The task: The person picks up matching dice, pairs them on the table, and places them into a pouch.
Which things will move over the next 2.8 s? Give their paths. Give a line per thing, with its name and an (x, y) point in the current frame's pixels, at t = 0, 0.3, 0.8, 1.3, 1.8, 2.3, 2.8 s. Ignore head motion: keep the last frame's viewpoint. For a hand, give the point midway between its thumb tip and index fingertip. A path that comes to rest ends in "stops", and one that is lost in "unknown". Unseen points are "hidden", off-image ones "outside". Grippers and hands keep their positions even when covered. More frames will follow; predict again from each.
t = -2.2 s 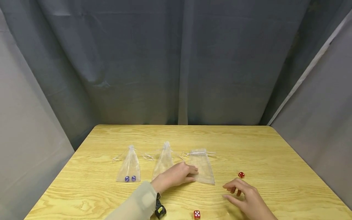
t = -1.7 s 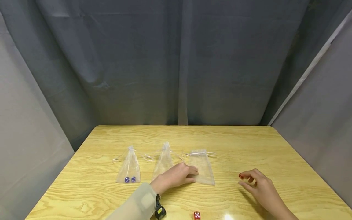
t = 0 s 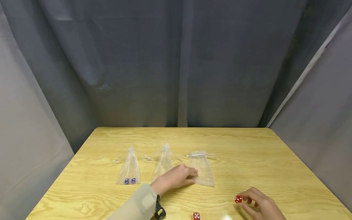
red die: (238, 199) (233, 202) (215, 210) (208, 214) stops
right hand: (240, 198) (235, 202) (217, 208) (210, 213) (217, 203) (222, 195) unknown

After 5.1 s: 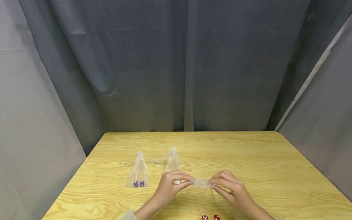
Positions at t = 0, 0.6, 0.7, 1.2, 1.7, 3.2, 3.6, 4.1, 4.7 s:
red die: (217, 217) (217, 217) (217, 217) (217, 217) (217, 218) (204, 174) hidden hidden hidden
sheer white drawstring pouch: (202, 183) (203, 187) (203, 188) (207, 184) (208, 184) (210, 182) (210, 188) stops
left hand: (199, 179) (202, 184) (202, 183) (202, 182) (203, 183) (209, 185) (205, 181) stops
right hand: (214, 183) (213, 186) (214, 184) (225, 183) (218, 216) (221, 190) (227, 203) (209, 216) (209, 216)

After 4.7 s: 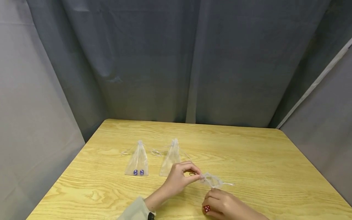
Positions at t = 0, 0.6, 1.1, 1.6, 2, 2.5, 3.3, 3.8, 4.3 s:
red die: hidden hidden (203, 182) (205, 185) (204, 186) (203, 186) (202, 197) (205, 195) hidden
red die: (207, 208) (221, 203) (219, 184) (214, 189) (209, 185) (209, 185) (207, 194) (209, 193) hidden
sheer white drawstring pouch: (212, 181) (211, 182) (209, 182) (213, 184) (213, 184) (210, 186) (206, 190) (206, 189) hidden
left hand: (207, 174) (206, 175) (207, 176) (212, 178) (211, 178) (204, 172) (192, 183) (183, 175) unknown
right hand: (208, 209) (224, 202) (223, 184) (225, 179) (232, 182) (227, 189) (231, 185) (242, 185) unknown

